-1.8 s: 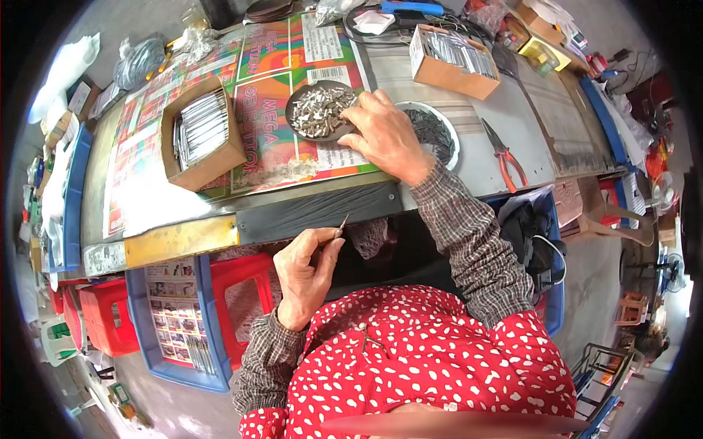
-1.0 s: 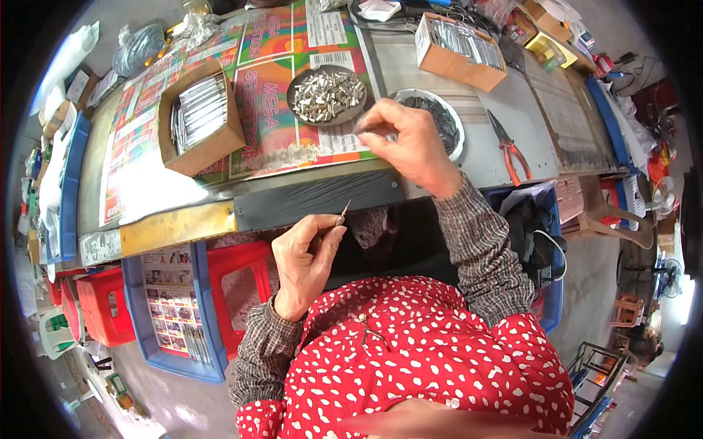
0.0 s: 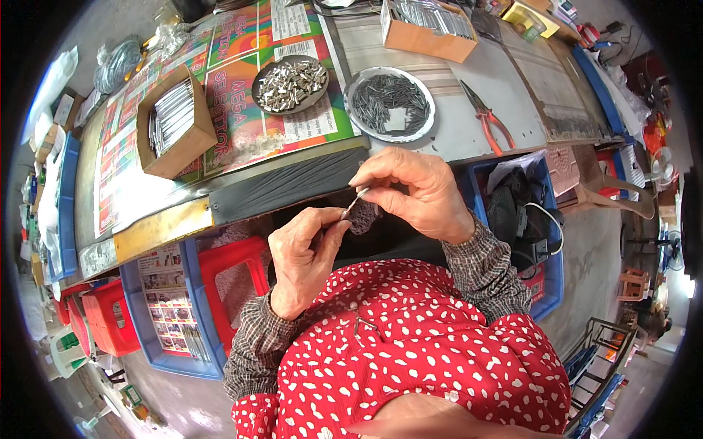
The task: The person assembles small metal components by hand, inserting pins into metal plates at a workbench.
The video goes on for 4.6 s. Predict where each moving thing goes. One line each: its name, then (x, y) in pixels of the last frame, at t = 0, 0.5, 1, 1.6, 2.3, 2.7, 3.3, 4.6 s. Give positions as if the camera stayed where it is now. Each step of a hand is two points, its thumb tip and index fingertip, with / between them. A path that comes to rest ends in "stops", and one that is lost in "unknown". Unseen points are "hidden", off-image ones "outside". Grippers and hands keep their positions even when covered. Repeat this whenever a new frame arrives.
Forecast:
right hand: (367, 193)/(357, 180) (361, 209)/(353, 196) (342, 206)/(355, 206) (340, 196)/(353, 200) (346, 201)/(357, 203) (341, 197)/(354, 200) (345, 199)/(362, 202) (358, 187)/(359, 185)

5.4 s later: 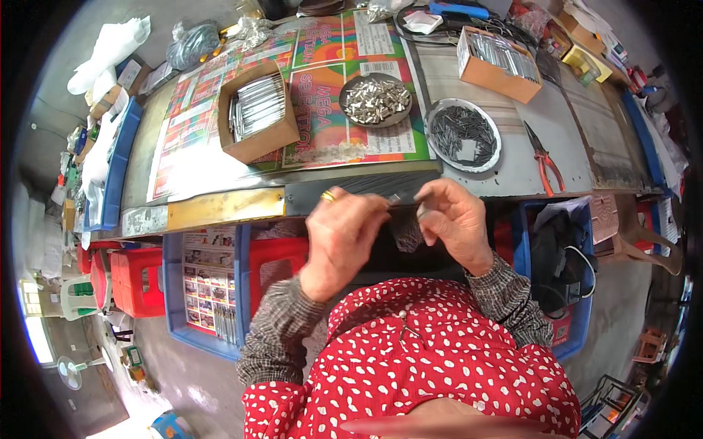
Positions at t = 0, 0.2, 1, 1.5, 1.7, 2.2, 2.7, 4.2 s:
slim silver metal pen barrel: hidden hidden hidden hidden hidden hidden (305, 198) (405, 345)
left hand: (379, 213)/(378, 207) (282, 139)/(280, 132) (263, 107)/(260, 100) (260, 109)/(257, 100) (254, 111)/(256, 103) (244, 91)/(243, 86) (338, 182)/(339, 170) (410, 397)/(430, 385)
right hand: (419, 210)/(420, 205) (432, 200)/(432, 201) (426, 198)/(426, 199) (433, 195)/(433, 198) (459, 179)/(459, 178) (483, 154)/(480, 152) (482, 152)/(484, 154) (485, 175)/(485, 163)

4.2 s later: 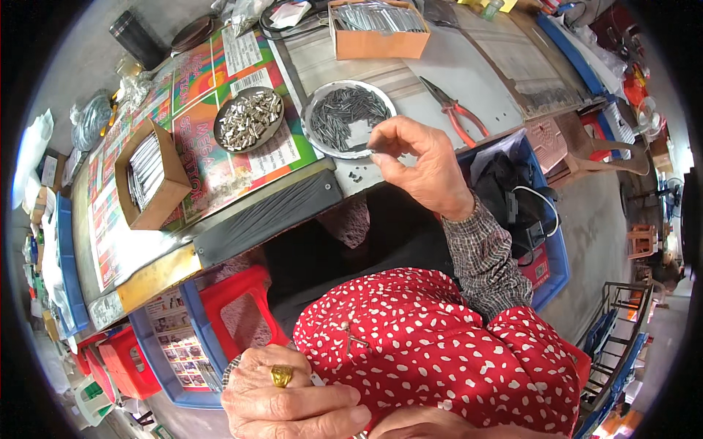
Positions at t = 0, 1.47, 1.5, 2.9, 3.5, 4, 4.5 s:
slim silver metal pen barrel: (319, 382) (325, 384) (326, 383) (337, 263) (334, 258) (330, 249) (325, 243)
small dark gray pin: (372, 150) (361, 172) (362, 172) (355, 240) (348, 241) (338, 233) (335, 229)
left hand: (344, 427)/(353, 417) (353, 432)/(368, 413) (353, 432)/(368, 413) (338, 270)/(332, 261) (327, 264)/(327, 255) (325, 251)/(323, 245) (324, 250)/(317, 244)
right hand: (378, 156)/(373, 143) (365, 180)/(360, 169) (364, 181)/(359, 171) (363, 229)/(360, 221) (354, 227)/(355, 224) (345, 225)/(343, 221) (344, 221)/(342, 217)

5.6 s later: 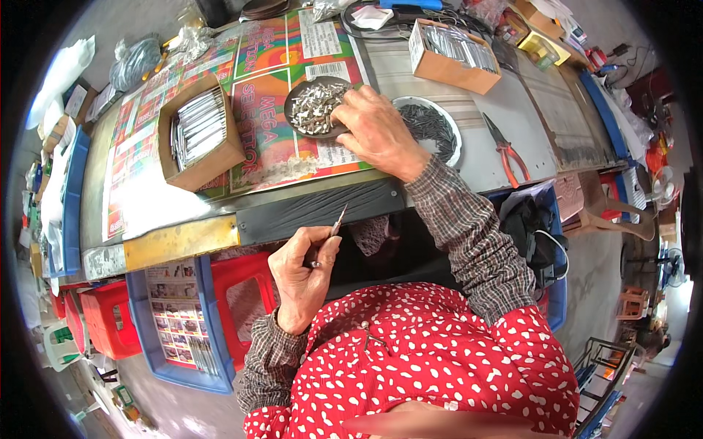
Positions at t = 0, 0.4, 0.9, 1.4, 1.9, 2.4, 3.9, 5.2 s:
slim silver metal pen barrel: (334, 230) (335, 230) (361, 237) (377, 240) (378, 240) (368, 260) (366, 252) (364, 248)
small dark gray pin: (343, 212) (344, 211) (372, 215) (389, 224) hidden hidden hidden hidden
small silver cone tip: hidden hidden (384, 203) (401, 218) (396, 223) hidden hidden hidden
left hand: (331, 238)/(328, 234) (334, 239)/(330, 233) (358, 246)/(356, 239) (376, 251)/(372, 243) (379, 249)/(373, 241) (375, 241)/(371, 239) stops
right hand: (341, 134)/(343, 118) (349, 135)/(351, 126) (391, 205)/(387, 195) (405, 216)/(400, 206) (393, 227)/(389, 219) (380, 227)/(389, 227) (383, 224)/(396, 227) (381, 218)/(394, 223)

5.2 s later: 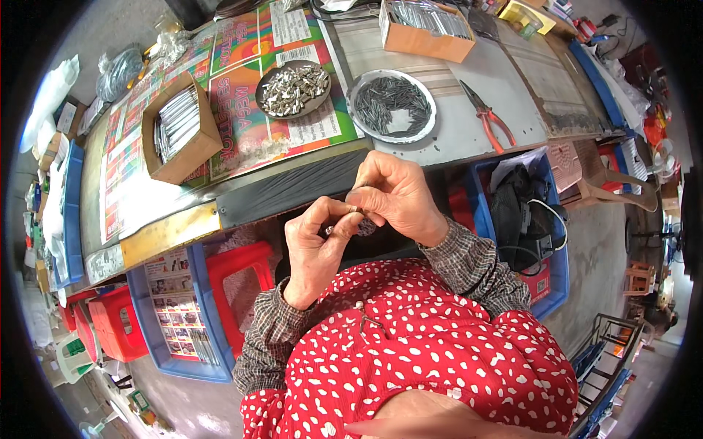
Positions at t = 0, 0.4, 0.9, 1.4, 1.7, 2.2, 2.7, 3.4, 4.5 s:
slim silver metal pen barrel: (338, 222) (339, 222) (339, 221) (341, 223) (336, 219) (344, 209) (351, 212) (149, 123) hidden
left hand: (356, 215)/(347, 217) (346, 208)/(338, 208) (348, 207)/(340, 210) (356, 210)/(348, 213) (350, 209)/(342, 208) (353, 215)/(345, 212) (357, 218)/(348, 218) (153, 129)/(157, 127) (153, 138)/(167, 131)
right hand: (350, 190)/(366, 194) (344, 188)/(364, 191) (346, 187)/(365, 190) (348, 193)/(364, 195) (349, 191)/(356, 188) (360, 181)/(360, 180) (368, 182)/(368, 183) (375, 164)/(373, 167) unknown

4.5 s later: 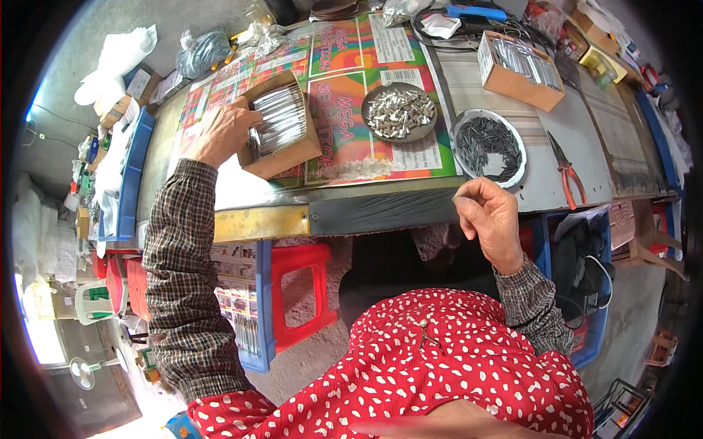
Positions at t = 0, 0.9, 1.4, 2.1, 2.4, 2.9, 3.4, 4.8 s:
slim silver metal pen barrel: hidden hidden (228, 127) (335, 226) (348, 214) (378, 231) (406, 289) (433, 405)
small dark gray pin: hidden hidden hidden hidden hidden hidden (498, 160) (513, 175)
left hand: (243, 126)/(259, 121) (238, 125)/(239, 123) (230, 129)/(238, 120) (352, 217)/(352, 207) (369, 213)/(365, 206) (399, 236)/(393, 232) (437, 297)/(438, 284) (440, 415)/(466, 414)

